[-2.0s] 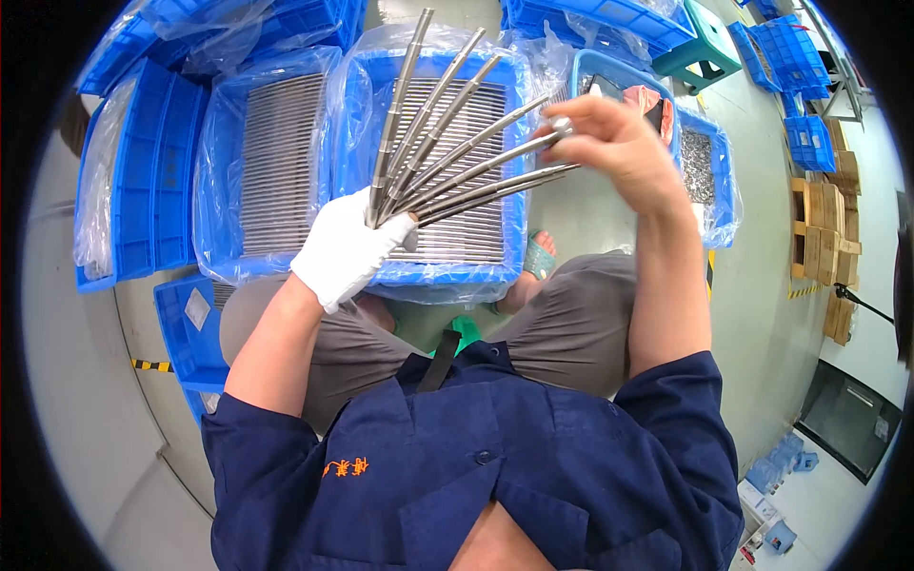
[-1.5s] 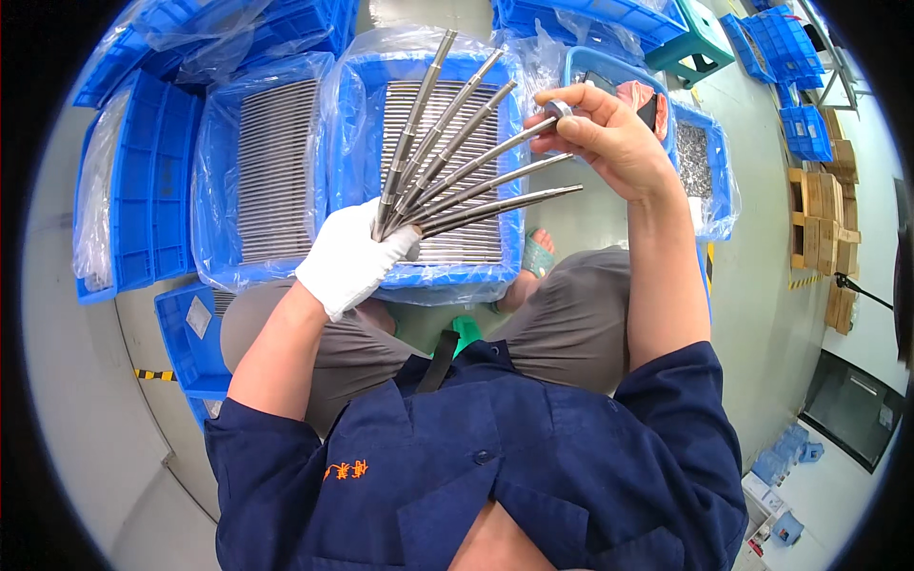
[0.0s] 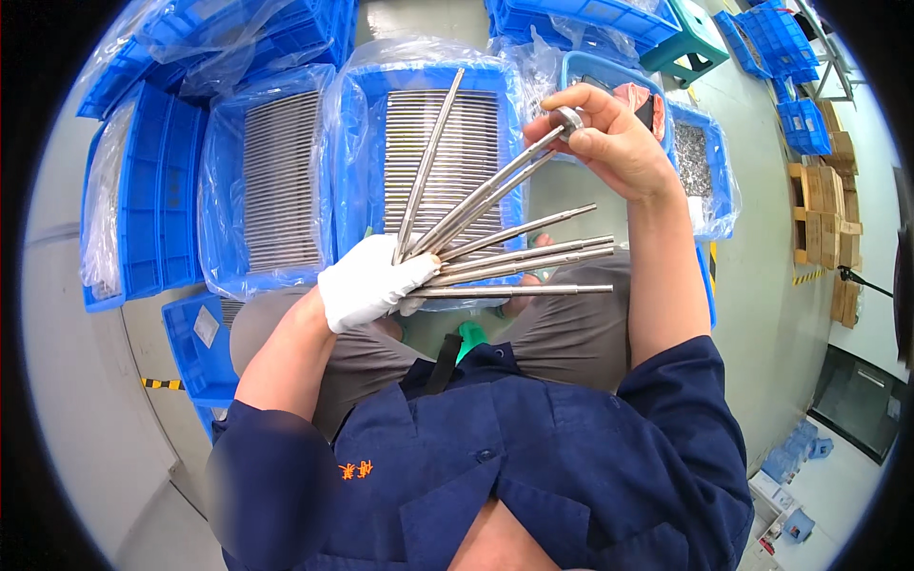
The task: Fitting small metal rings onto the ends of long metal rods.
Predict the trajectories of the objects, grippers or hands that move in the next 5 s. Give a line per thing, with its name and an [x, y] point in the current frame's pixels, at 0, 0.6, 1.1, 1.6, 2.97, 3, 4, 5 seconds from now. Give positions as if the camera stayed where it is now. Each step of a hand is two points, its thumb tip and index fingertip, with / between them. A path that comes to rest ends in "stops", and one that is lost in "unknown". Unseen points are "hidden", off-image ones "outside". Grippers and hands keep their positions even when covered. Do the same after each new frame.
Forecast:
small metal ring: [567, 121] [573, 117] [567, 146] [622, 76] [585, 108] [581, 105] [542, 126] [462, 139]
bunch of long metal rods: [481, 231] [491, 246] [514, 286] [486, 222] [451, 190] [449, 191] hidden hidden
left hand: [439, 260]/[426, 286] [451, 282]/[440, 298] [469, 314]/[458, 305] [452, 277]/[438, 257] [442, 195]/[452, 177] [442, 192]/[452, 178] [409, 139]/[396, 131] [264, 165]/[272, 138]
right hand: [569, 138]/[546, 104] [571, 135]/[550, 106] [562, 170]/[539, 131] [624, 83]/[605, 64] [597, 149]/[586, 104] [620, 173]/[616, 120] [539, 145]/[519, 108] [459, 155]/[454, 129]

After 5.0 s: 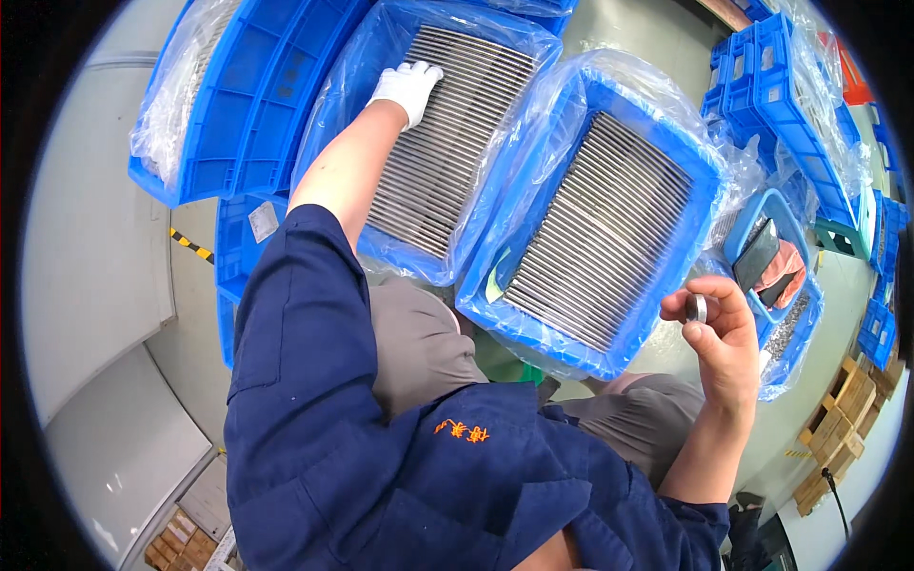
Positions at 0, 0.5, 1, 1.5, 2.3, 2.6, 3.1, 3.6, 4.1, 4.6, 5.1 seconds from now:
small metal ring: [695, 308] [692, 316] [694, 322] [690, 326] [686, 332] [684, 330] [671, 330] [687, 331] [702, 331] [715, 331] [788, 328]
bunch of long metal rods: hidden [458, 93] [455, 106] [436, 145] [442, 153] [448, 147] [411, 87] [587, 454] [601, 481] [671, 308] [670, 292]
left hand: [414, 95]/[437, 70] [412, 102]/[435, 72] [413, 108]/[432, 90] [418, 146]/[416, 148] [455, 172]/[426, 157] [435, 160]/[431, 158] [413, 129]/[396, 120] [583, 492]/[588, 459] [572, 508]/[585, 504] [629, 347]/[619, 345] [627, 352]/[615, 354]
right hand: [686, 328]/[691, 282] [680, 336]/[689, 290] [682, 343]/[689, 295] [677, 341]/[685, 302] [673, 346]/[681, 308] [669, 344]/[676, 305] [660, 340]/[665, 308] [640, 446]/[604, 353] [643, 463]/[626, 457] [701, 339]/[709, 292] [796, 337]/[800, 297]

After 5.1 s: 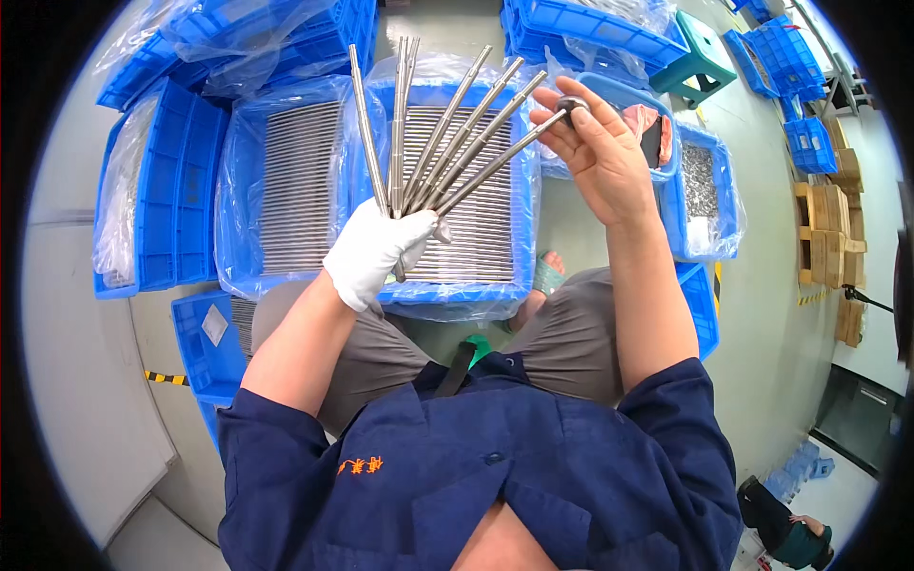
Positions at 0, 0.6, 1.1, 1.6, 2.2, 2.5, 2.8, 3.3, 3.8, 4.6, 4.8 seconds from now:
small metal ring: [573, 110] [543, 147] [579, 149] [566, 134] [567, 130] [563, 135] [546, 150] [589, 127] [537, 175] [543, 177] [588, 141]
bunch of long metal rods: [436, 154] [435, 159] [450, 173] [455, 173] [463, 180] [473, 189] [473, 191] [468, 208] [488, 248] [491, 250] [501, 257]
left hand: [436, 215]/[439, 229] [422, 224]/[422, 235] [422, 221]/[418, 238] [422, 234]/[414, 237] [427, 238]/[419, 234] [433, 247]/[428, 243] [433, 248]/[427, 242] [429, 241]/[426, 255] [450, 269]/[436, 294] [462, 285]/[442, 301] [461, 297]/[447, 311]
right hand: [582, 108]/[560, 84] [546, 160]/[529, 112] [576, 167]/[561, 123] [565, 144]/[549, 122] [576, 136]/[564, 117] [564, 146]/[545, 123] [537, 164]/[525, 138] [581, 130]/[567, 113] [533, 193]/[514, 165] [539, 200]/[520, 163] [578, 160]/[561, 130]

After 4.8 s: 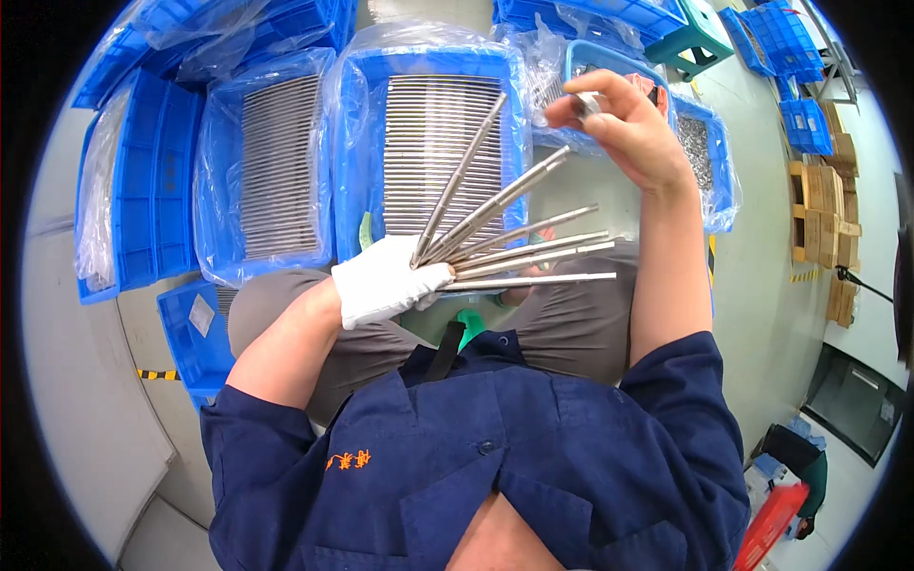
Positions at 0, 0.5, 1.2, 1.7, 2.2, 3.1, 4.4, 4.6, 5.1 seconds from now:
small metal ring: [587, 104] [567, 134] [525, 159] [589, 76] [602, 91] [455, 248] [462, 260] [456, 259] [444, 258]
bunch of long metal rods: [493, 228] [513, 268] [507, 262] [434, 179] [414, 123] [439, 141] [454, 131] hidden hidden
left hand: [451, 273]/[437, 288] [465, 296]/[453, 287] [462, 295]/[454, 284] [445, 244]/[439, 252] [385, 144]/[381, 134] [404, 143]/[418, 128] [460, 126]/[459, 121] [405, 113]/[392, 100] [414, 109]/[391, 102]
right hand: [576, 125]/[557, 93] [573, 160]/[545, 119] [526, 186]/[501, 150] [587, 75]/[574, 60] [601, 92]/[585, 73] [455, 276]/[442, 241] [461, 288]/[442, 249] [457, 283]/[440, 247] [442, 284]/[424, 252]

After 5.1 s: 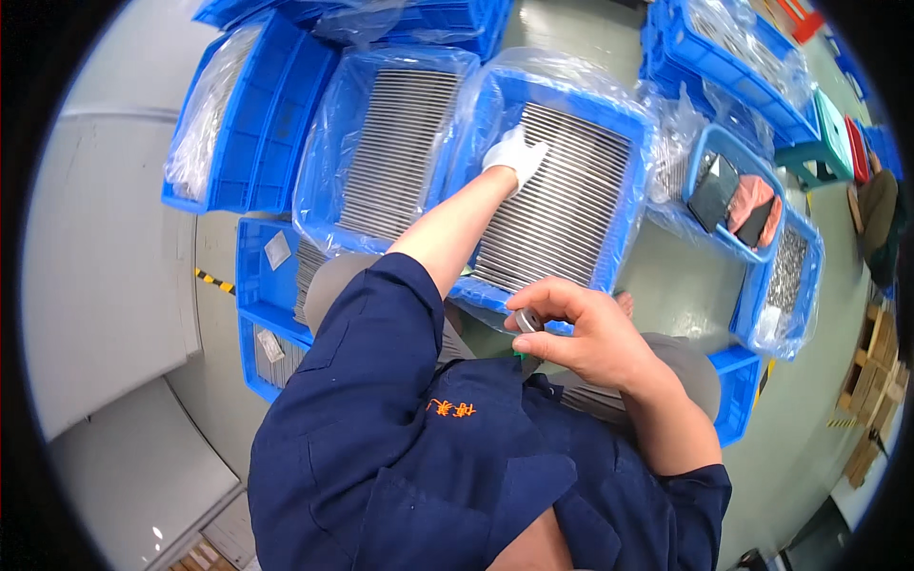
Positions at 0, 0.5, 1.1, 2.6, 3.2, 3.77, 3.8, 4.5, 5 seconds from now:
small metal ring: [528, 321] [610, 229] hidden hidden hidden hidden hidden hidden hidden
left hand: [545, 143]/[524, 127] [459, 135]/[468, 107] [481, 254]/[502, 215] [474, 230]/[492, 202] [369, 240]/[379, 252] [377, 247]/[391, 257] [379, 246]/[393, 255] [404, 247]/[416, 256] [428, 239]/[439, 247]
right hand: [518, 345]/[513, 308] [601, 197]/[598, 213] [693, 179]/[731, 192] [658, 204]/[655, 187] [566, 228]/[556, 223] [556, 231]/[547, 226] [554, 233]/[545, 227] [544, 254]/[535, 242] [534, 257]/[526, 248]

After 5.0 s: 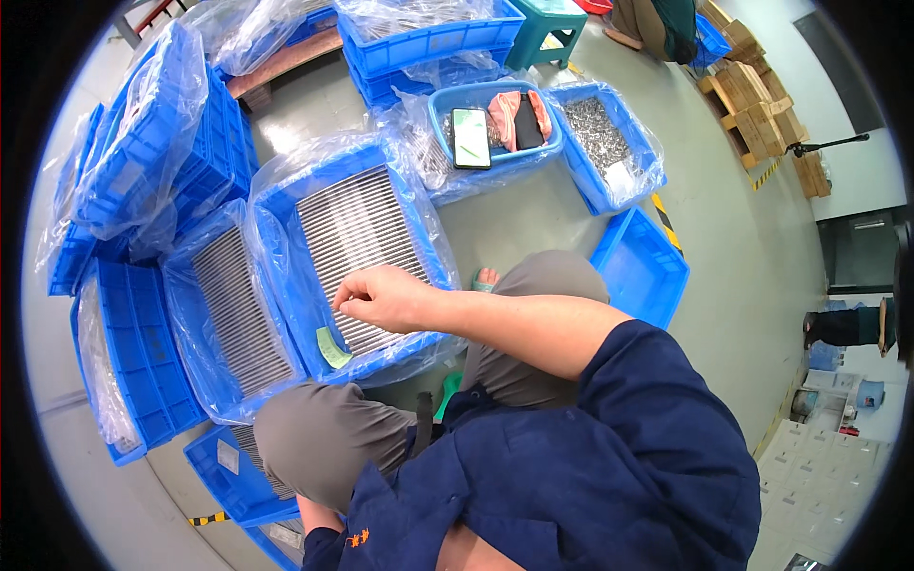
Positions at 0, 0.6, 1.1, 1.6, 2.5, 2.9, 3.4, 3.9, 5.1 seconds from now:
bunch of long metal rods: hidden hidden hidden [225, 263] [212, 307] [239, 279] [377, 225] [354, 235] [296, 260]
left hand: [280, 357]/[295, 357] [224, 333]/[213, 313] [207, 291]/[207, 261] [215, 289]/[212, 263] [213, 325]/[209, 323] [271, 324]/[275, 317] [312, 280]/[354, 263] [360, 288]/[382, 302] [322, 303]/[333, 312]
right hand: [345, 309]/[340, 308] [360, 334]/[355, 328] [350, 338]/[347, 330] [349, 336]/[348, 332] [354, 333]/[351, 330] [305, 284]/[295, 252] [354, 190]/[354, 196] [347, 200]/[352, 221] [390, 279]/[363, 283]

